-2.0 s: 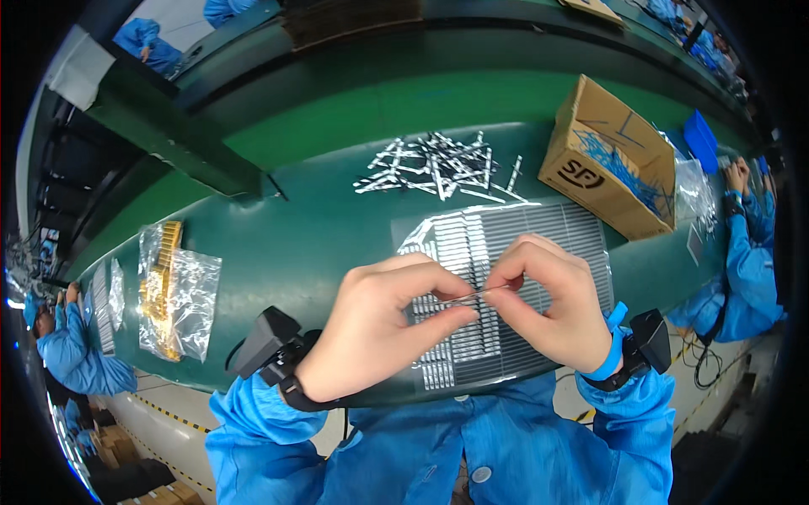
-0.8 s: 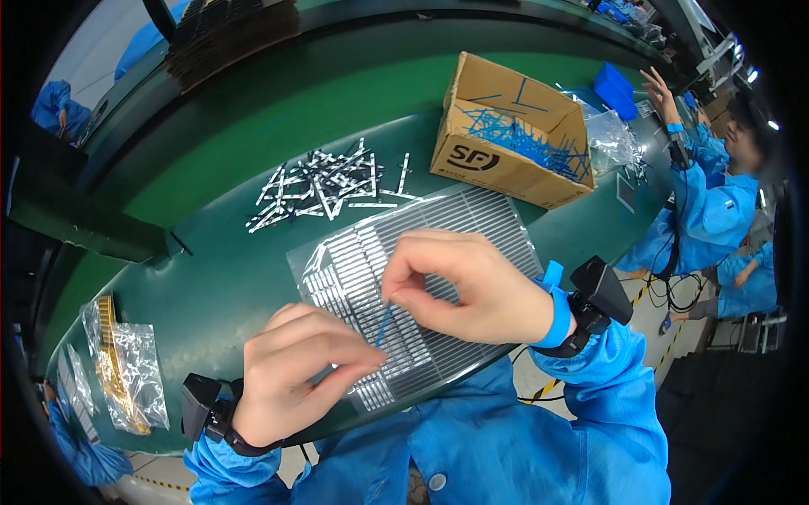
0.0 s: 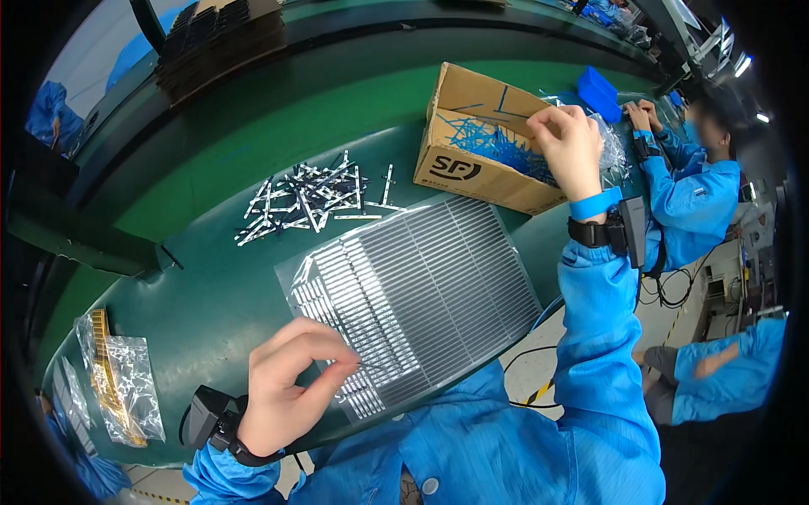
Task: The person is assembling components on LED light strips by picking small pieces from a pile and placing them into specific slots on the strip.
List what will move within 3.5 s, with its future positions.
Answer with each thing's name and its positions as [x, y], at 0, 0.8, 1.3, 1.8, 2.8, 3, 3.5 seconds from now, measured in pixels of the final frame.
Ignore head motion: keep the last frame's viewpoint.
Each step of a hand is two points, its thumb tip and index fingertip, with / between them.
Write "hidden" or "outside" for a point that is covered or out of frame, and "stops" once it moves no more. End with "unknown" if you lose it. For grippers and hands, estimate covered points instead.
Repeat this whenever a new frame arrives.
left hand: [348, 366]/[350, 356] [335, 376]/[331, 340] [335, 367]/[330, 334] [336, 361]/[338, 335] [345, 367]/[348, 339] [345, 367]/[349, 340] unknown
right hand: [535, 125]/[539, 125] [393, 363]/[400, 351] [391, 363]/[398, 351] [384, 350]/[398, 340] [384, 351]/[394, 339] stops

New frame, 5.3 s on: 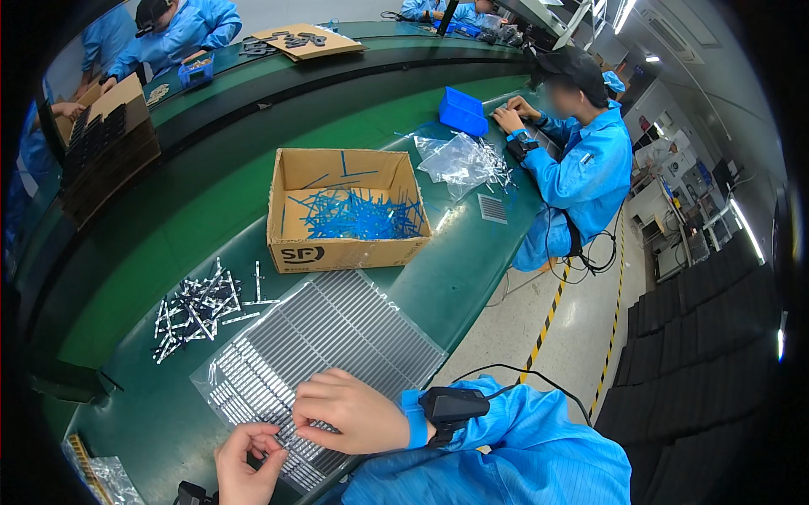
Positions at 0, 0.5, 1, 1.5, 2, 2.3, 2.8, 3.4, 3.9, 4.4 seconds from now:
white LED strip: [287, 441] [287, 441] [285, 441] [285, 443] [284, 444] [284, 442] [307, 448] [335, 453] stops
right hand: [302, 433]/[308, 426] [304, 435]/[308, 427] [302, 434]/[306, 426] [298, 436]/[302, 428] [297, 436]/[303, 428] [298, 436]/[304, 428] [314, 455]/[312, 450] [366, 437]/[371, 431] [368, 445]/[370, 439] [368, 442]/[367, 438]

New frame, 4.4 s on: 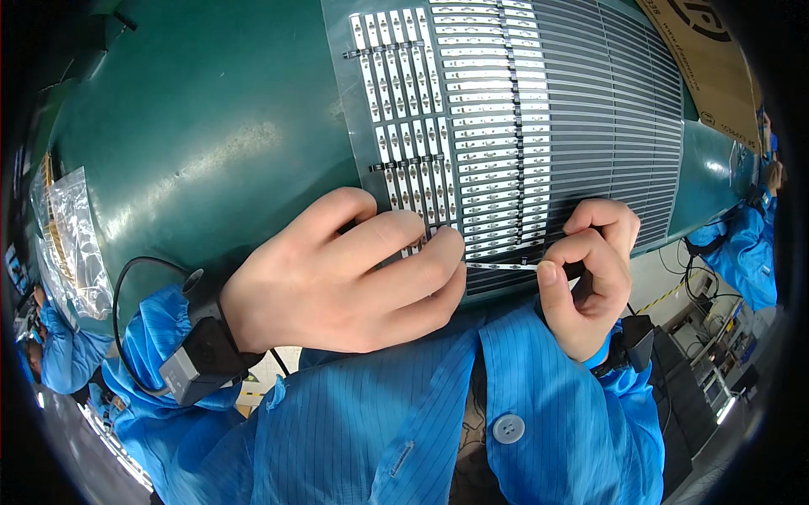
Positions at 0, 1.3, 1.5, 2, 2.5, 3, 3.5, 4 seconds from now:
white LED strip: outside outside outside outside outside [576, 6] [631, 82] [624, 227]
left hand: [411, 274]/[446, 278] [404, 274]/[456, 277] [404, 280]/[462, 271] [396, 280]/[464, 260] [423, 217]/[492, 187] outside [578, 61]/[584, 51] [574, 226]/[602, 203]
right hand: [538, 271]/[549, 269] [527, 255]/[540, 254] [525, 254]/[538, 251] [558, 242]/[579, 245] [529, 245]/[576, 181] [517, 258]/[564, 181] [653, 187]/[661, 156] [649, 233]/[650, 222]

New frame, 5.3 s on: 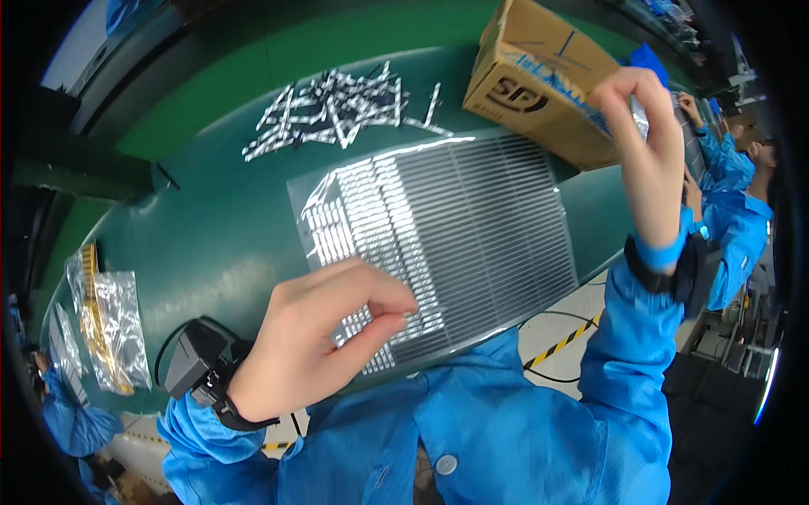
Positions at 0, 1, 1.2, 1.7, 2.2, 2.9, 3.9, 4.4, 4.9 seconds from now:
white LED strip: [411, 314] [442, 343] [429, 346] [426, 345] [423, 342] stops
left hand: [391, 323]/[401, 309] [363, 364]/[375, 356] [363, 358]/[381, 356] [370, 356]/[387, 357] [365, 357]/[385, 356] [364, 358]/[385, 354] [373, 381]/[412, 350] [373, 385]/[417, 347] [347, 274]/[360, 244]
right hand: [605, 104]/[606, 102] [472, 343]/[478, 338] [461, 348]/[465, 343] [459, 344]/[463, 340] [459, 341]/[459, 336] [458, 338]/[457, 333] [453, 333]/[456, 323] [460, 327]/[472, 311] [461, 330]/[470, 297]

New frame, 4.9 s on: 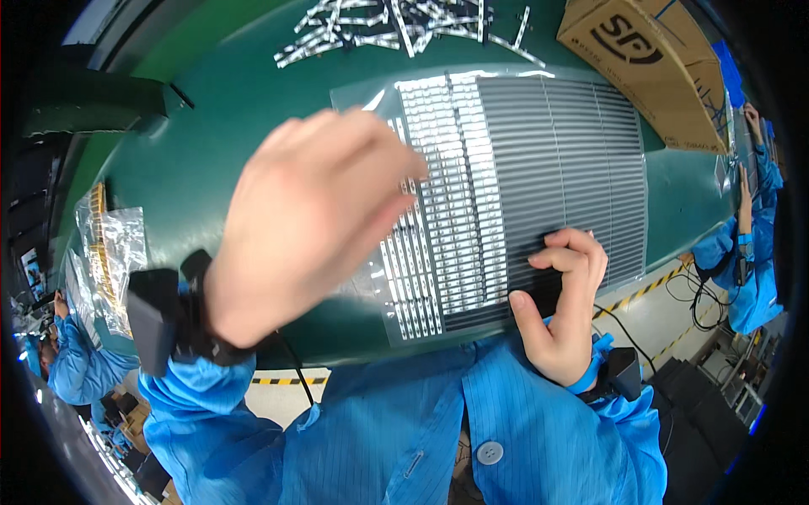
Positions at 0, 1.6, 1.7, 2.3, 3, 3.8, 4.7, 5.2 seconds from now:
white LED strip: [516, 50] [517, 60] [523, 74] [527, 234] [531, 351] [460, 296] [504, 306] [484, 318]
blue backing film: hidden hidden hidden [532, 235] [557, 253] [705, 50] hidden hidden
left hand: [390, 218]/[411, 180] [461, 72]/[480, 63] [459, 83]/[482, 73] [461, 231]/[488, 222] [490, 349]/[521, 357] [436, 297]/[460, 287] [420, 328]/[440, 307] [402, 320]/[430, 324]
right hand: [515, 296]/[534, 260] [597, 222]/[604, 207] [597, 213]/[603, 198] [573, 230]/[572, 227] [574, 238]/[578, 229] [718, 46]/[712, 44] [535, 317]/[543, 312] [515, 320]/[520, 318]

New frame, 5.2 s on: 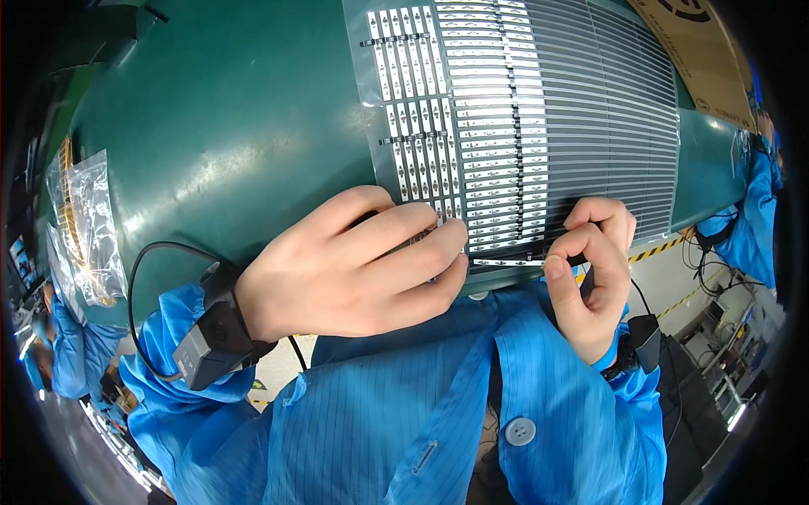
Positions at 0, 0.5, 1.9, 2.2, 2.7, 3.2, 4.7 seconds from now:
left hand: [416, 261]/[451, 265] [415, 264]/[454, 265] [413, 269]/[466, 266] [421, 269]/[472, 265] [431, 266]/[486, 259] [429, 269]/[492, 256] outside
right hand: [544, 268]/[552, 265] [540, 261]/[550, 259] [535, 251]/[547, 251] [532, 252]/[546, 249] [534, 249]/[545, 237] [564, 240]/[581, 231] [556, 229]/[575, 172]

